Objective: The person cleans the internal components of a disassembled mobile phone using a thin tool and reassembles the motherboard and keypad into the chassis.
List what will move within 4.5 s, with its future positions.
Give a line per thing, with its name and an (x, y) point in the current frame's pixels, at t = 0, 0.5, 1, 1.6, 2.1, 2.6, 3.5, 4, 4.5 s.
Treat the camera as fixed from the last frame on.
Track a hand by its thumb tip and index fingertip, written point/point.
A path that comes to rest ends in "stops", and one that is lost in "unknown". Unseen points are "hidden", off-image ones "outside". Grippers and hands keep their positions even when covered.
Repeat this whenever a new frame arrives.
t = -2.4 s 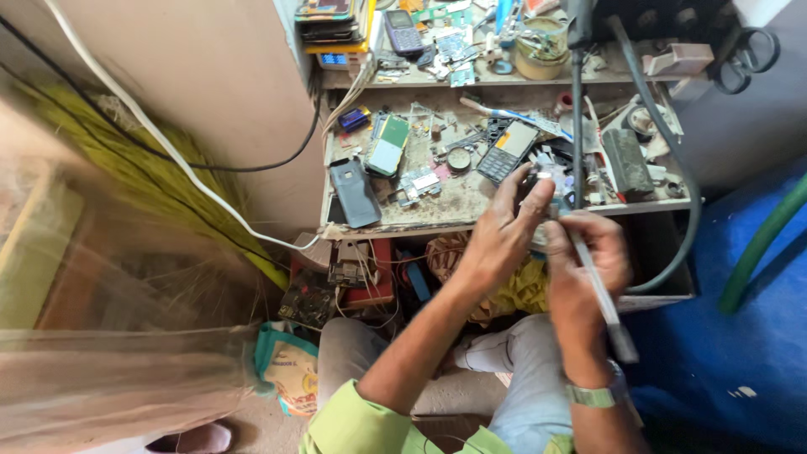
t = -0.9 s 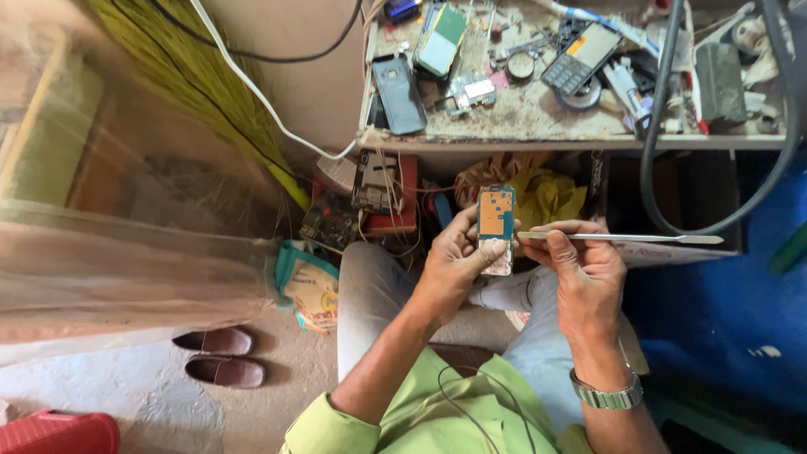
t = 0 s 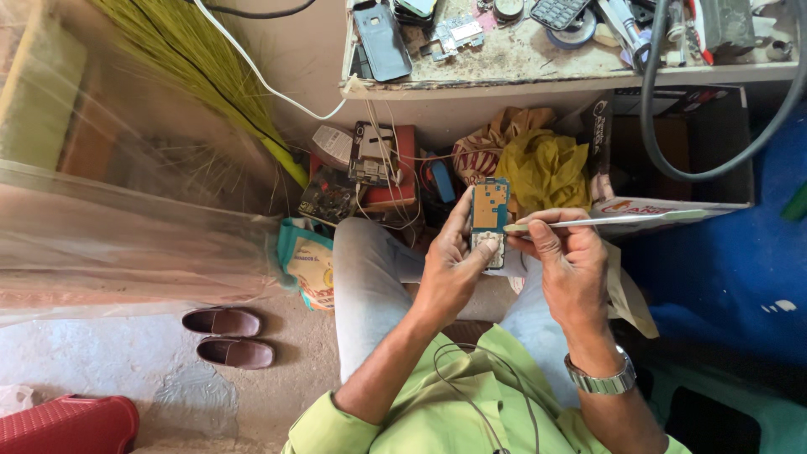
thin metal spudger tool: (605, 221) (600, 208) (583, 196) (573, 206) (591, 211) (574, 208) (574, 223) (598, 229) (600, 239)
left hand: (495, 240)/(474, 186) (492, 237)/(469, 184) (491, 240)/(472, 188) (491, 246)/(489, 206) (490, 247)/(490, 209) (485, 246)/(485, 210) (491, 250)/(486, 235) (490, 253)/(483, 243) (487, 253)/(481, 246)
right hand: (535, 225)/(532, 219) (531, 222)/(528, 218) (527, 219)/(523, 216) (526, 222)/(519, 219) (527, 223)/(523, 221) (521, 224)/(519, 221) (529, 227)/(525, 224) (532, 232)/(530, 228) (523, 240)/(526, 236)

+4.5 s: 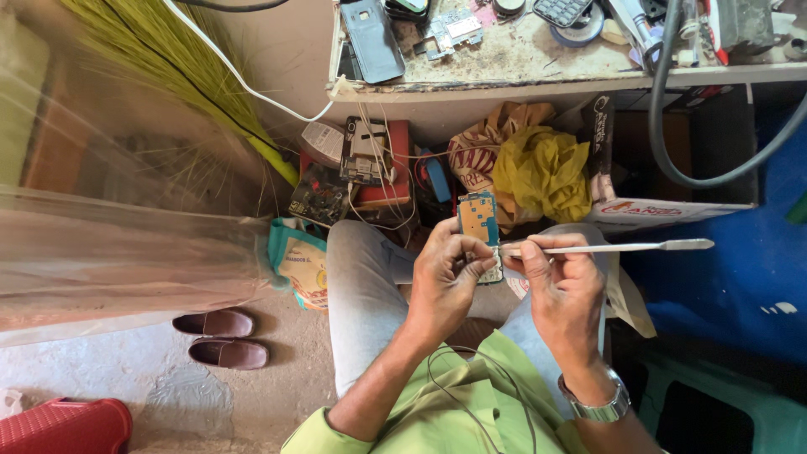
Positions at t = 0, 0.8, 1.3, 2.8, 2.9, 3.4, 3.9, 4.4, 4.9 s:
blue and orange phone motherboard: (480, 235) (479, 229) (480, 232) (490, 226) (490, 227) (493, 225) (492, 230) (495, 231) (497, 234)
thin metal spudger tool: (607, 248) (595, 234) (601, 238) (617, 235) (618, 236) (621, 240) (615, 231) (614, 220) (602, 209)
left hand: (489, 261)/(483, 253) (485, 255)/(486, 250) (491, 252)/(484, 240) (499, 250)/(499, 222) (502, 253)/(501, 220) (501, 252)/(499, 226) (498, 254)/(499, 229) (497, 256)/(502, 232) (497, 258)/(502, 234)
right hand: (526, 249)/(530, 244) (534, 236)/(531, 235) (538, 238)/(536, 233) (550, 234)/(548, 228) (551, 231)/(548, 225) (544, 235)/(545, 227) (539, 236)/(538, 229) stops

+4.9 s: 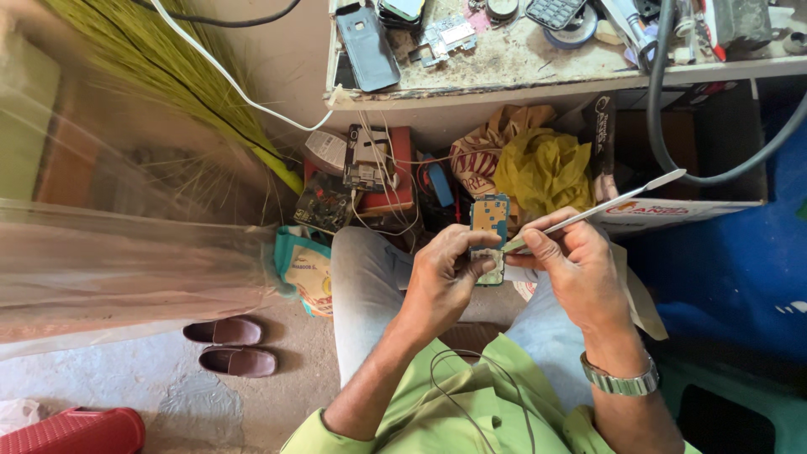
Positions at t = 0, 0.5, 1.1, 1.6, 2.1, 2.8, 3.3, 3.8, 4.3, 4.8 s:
thin metal spudger tool: (594, 211) (594, 218) (597, 226) (607, 240) (605, 242) (599, 240) (602, 245) (609, 254) stops
left hand: (490, 263)/(494, 239) (490, 264)/(492, 247) (486, 264)/(489, 254) (485, 267)/(483, 253) (489, 265)/(483, 246) (491, 266)/(483, 245) (491, 269)/(492, 250) (488, 267)/(487, 254) (488, 267)/(483, 247) (487, 269)/(483, 255)
right hand: (531, 232)/(527, 231) (532, 234)/(528, 234) (535, 240)/(530, 238) (527, 248)/(529, 241) (524, 246)/(526, 243) (528, 247)/(529, 244) (525, 253)/(522, 250) (530, 254)/(531, 246) (522, 256)/(528, 248) (522, 258)/(525, 250)

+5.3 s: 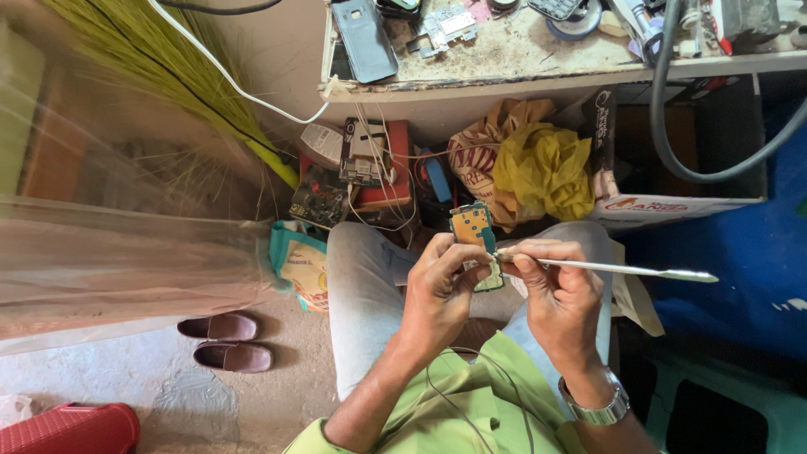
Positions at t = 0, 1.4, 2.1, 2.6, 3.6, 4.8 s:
thin metal spudger tool: (605, 267) (612, 258) (490, 275) (497, 267) (492, 246) (535, 243)
left hand: (484, 270)/(484, 257) (485, 270)/(481, 254) (467, 278)/(476, 242) (469, 278)/(476, 247) (480, 272)/(479, 251) (478, 273)/(474, 261)
right hand: (517, 260)/(524, 252) (529, 259)/(532, 250) (494, 274)/(492, 241) (495, 272)/(495, 249) (485, 265)/(501, 256) (501, 264)/(505, 253)

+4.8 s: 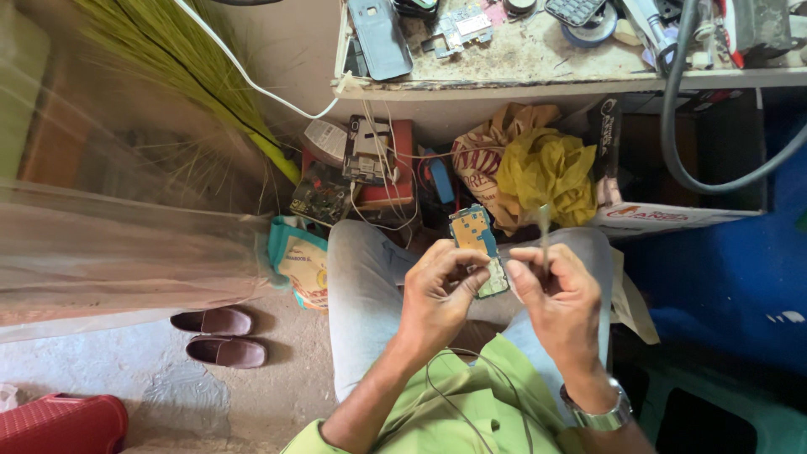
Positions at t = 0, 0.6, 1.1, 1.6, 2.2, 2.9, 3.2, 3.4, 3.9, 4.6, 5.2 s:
thin metal spudger tool: (545, 246) (504, 279) (497, 295) (567, 242) (548, 239) (601, 247) (613, 273) (609, 277) (602, 271) (596, 271) (602, 261)
left hand: (486, 274)/(483, 262) (479, 275)/(484, 259) (470, 287)/(485, 253) (484, 274)/(483, 265) (487, 283)/(487, 275) (484, 285)/(482, 276) (485, 285)/(486, 278) (483, 284)/(483, 276) stops
right hand: (509, 265)/(514, 255) (505, 280)/(502, 261) (486, 286)/(502, 270) (537, 262)/(523, 255) (520, 279)/(510, 277) (595, 245)/(553, 264) (532, 275)/(530, 267) (525, 275)/(521, 267) (521, 276)/(519, 270) (519, 277)/(515, 270) (525, 266)/(522, 263)

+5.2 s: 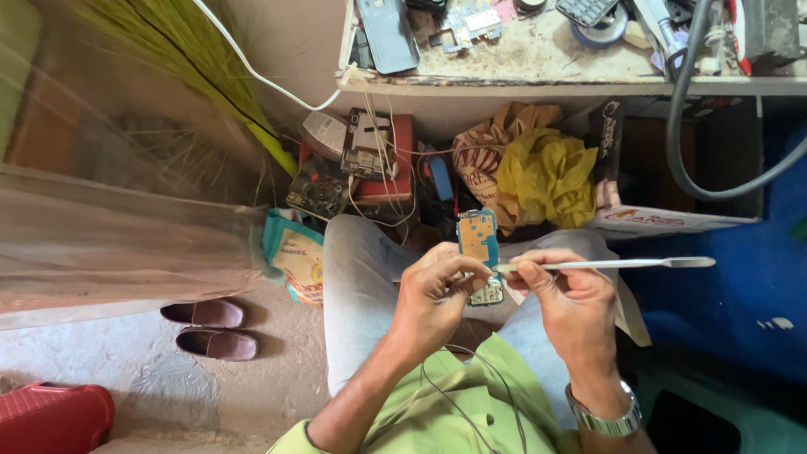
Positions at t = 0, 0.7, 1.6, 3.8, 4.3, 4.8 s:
blue and orange phone motherboard: (479, 256) (480, 257) (478, 260) (429, 207) (431, 196) (445, 204)
left hand: (479, 280)/(482, 273) (482, 281)/(482, 273) (478, 282)/(481, 276) (437, 250)/(439, 233) (439, 238)/(441, 222) (451, 246)/(452, 235)

